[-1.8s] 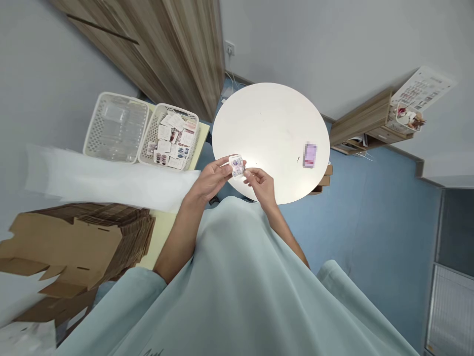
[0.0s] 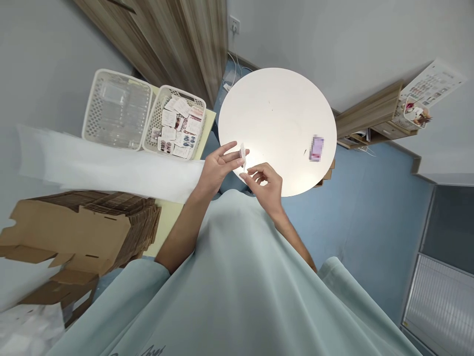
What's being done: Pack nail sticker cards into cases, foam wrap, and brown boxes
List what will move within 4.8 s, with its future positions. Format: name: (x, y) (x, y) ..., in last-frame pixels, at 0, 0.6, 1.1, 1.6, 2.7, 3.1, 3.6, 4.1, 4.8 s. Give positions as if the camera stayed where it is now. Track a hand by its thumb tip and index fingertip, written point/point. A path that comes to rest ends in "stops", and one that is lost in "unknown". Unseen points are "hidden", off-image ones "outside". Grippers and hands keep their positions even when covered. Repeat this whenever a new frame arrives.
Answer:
nail sticker card: (243, 158) (244, 153) (246, 162) (246, 165) (258, 165) (255, 168) (241, 165) stops
left hand: (246, 160)/(240, 142) (238, 151)/(229, 138) (257, 174)/(253, 162) (244, 155)/(251, 163) (259, 155)/(256, 159) (253, 159)/(252, 161) (233, 164)/(232, 164) (198, 161)/(199, 158) (133, 142)/(135, 132)
right hand: (242, 169)/(247, 174) (253, 158)/(256, 166) (250, 146)/(254, 152) (246, 150)/(253, 152) (273, 169)/(265, 169) (270, 169)/(262, 170) (253, 162)/(250, 162) (227, 151)/(228, 151) (164, 138)/(171, 141)

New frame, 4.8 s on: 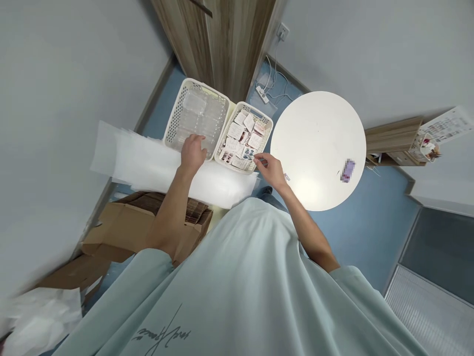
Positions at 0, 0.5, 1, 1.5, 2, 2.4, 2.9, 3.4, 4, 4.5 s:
clear hinged plastic case: hidden (199, 142) (198, 145) (309, 173) (330, 184) (332, 189) (335, 196) (332, 201) (335, 196) (323, 194)
left hand: (206, 149)/(207, 139) (209, 149)/(210, 142) (208, 146)/(208, 146) (313, 171)/(299, 164) (336, 187)/(325, 181) (339, 194)/(328, 187) (341, 202)/(326, 188) (339, 207)/(323, 191) (334, 203)/(326, 185) (324, 203)/(318, 184)
right hand: (254, 158)/(252, 158) (262, 163)/(259, 163) (269, 167)/(265, 166) (318, 175)/(312, 169) (335, 185)/(332, 180) (327, 194)/(329, 183) (338, 208)/(333, 193) (338, 212)/(332, 198) (345, 194)/(334, 193) (334, 188)/(325, 184)

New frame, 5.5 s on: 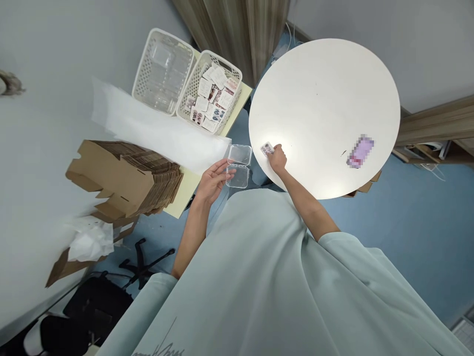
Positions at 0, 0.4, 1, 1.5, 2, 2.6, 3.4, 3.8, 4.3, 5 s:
nail sticker card: (268, 150) (294, 150) (321, 173) (302, 174) (299, 175) (300, 179) (308, 172) (310, 169) (303, 165) (267, 140)
clear hinged plastic case: (238, 166) (266, 163) (305, 168) (304, 166) (305, 166) (306, 171) (307, 170) (309, 168) (302, 165) (267, 140)
left hand: (232, 175)/(230, 160) (257, 170)/(259, 155) (296, 172)/(300, 159) (297, 165)/(299, 156) (297, 166)/(298, 156) (298, 170)/(299, 160) (300, 160)/(302, 150) (305, 160)/(306, 147) (297, 171)/(289, 159) (261, 142)/(259, 139)
right hand: (270, 154)/(273, 149) (299, 148)/(302, 149) (326, 178)/(328, 173) (308, 177)/(309, 173) (304, 176)/(303, 171) (334, 156)/(322, 164) (315, 187)/(310, 180) (314, 182)/(310, 181) (307, 176)/(304, 180) (269, 149)/(268, 153)

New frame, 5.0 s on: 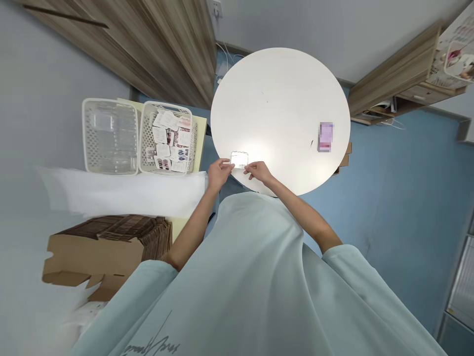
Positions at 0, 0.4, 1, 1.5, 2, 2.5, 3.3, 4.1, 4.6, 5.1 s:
white foam wrap sheet: (126, 194) (126, 194) (126, 194) (126, 194) (126, 194) (107, 194) (104, 195) (214, 165) (256, 154) (263, 145)
left hand: (235, 164)/(231, 162) (227, 166)/(227, 162) (226, 170)/(226, 164) (209, 211)/(206, 200) (175, 223)/(175, 213) (149, 234)/(153, 222) (150, 222)/(152, 214) (216, 172)/(218, 170) (274, 157)/(271, 166) (268, 155)/(265, 156)
right hand: (245, 167)/(245, 171) (238, 167)/(237, 171) (242, 167)/(242, 172) (228, 194)/(229, 191) (193, 210)/(193, 206) (171, 202)/(172, 194) (163, 200)/(167, 200) (240, 200)/(246, 200) (288, 163)/(284, 159) (285, 159)/(283, 155)

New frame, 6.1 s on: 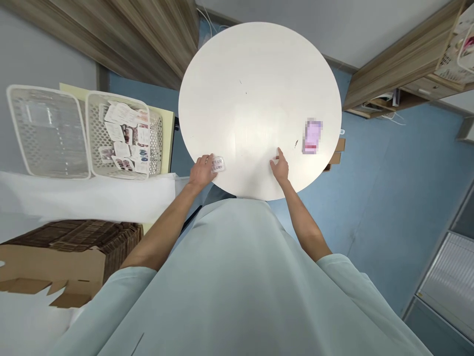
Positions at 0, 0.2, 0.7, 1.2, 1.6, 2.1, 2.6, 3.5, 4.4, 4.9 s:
nail sticker card: (218, 164) (237, 168) (249, 171) (244, 173) hidden hidden hidden hidden hidden hidden
clear hinged plastic case: (217, 164) (237, 168) (249, 171) (244, 173) (241, 177) (245, 175) hidden hidden hidden hidden
left hand: (215, 173)/(214, 156) (234, 177)/(237, 161) (245, 180)/(250, 166) (238, 170)/(239, 164) (240, 173)/(240, 173) (238, 173)/(239, 174) (237, 173)/(240, 167) (242, 181)/(250, 168) (239, 160)/(238, 161) (246, 156)/(250, 153)
right hand: (272, 161)/(278, 148) (272, 168)/(282, 156) (272, 179)/(271, 179) (248, 181)/(247, 183) (240, 180)/(239, 181) (253, 173)/(256, 172) (252, 173)/(255, 173) (258, 171)/(256, 169) (253, 158)/(254, 160) (248, 155)/(244, 153)

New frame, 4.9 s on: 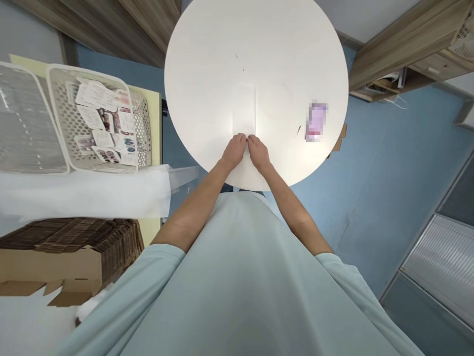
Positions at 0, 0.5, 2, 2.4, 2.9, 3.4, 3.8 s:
white foam wrap sheet: (244, 119) (242, 143) (241, 143) (240, 160) (239, 152) (235, 150) (241, 159)
left hand: (245, 144)/(249, 141) (242, 174)/(245, 160) (237, 164)/(243, 149) (237, 180)/(241, 163) (235, 161)/(232, 163) (235, 157)/(232, 157) (235, 157)/(228, 153)
right hand: (247, 143)/(243, 141) (246, 172)/(244, 160) (248, 158)/(243, 149) (246, 178)/(242, 165) (246, 158)/(247, 157) (241, 151)/(235, 143) (248, 159)/(248, 159)

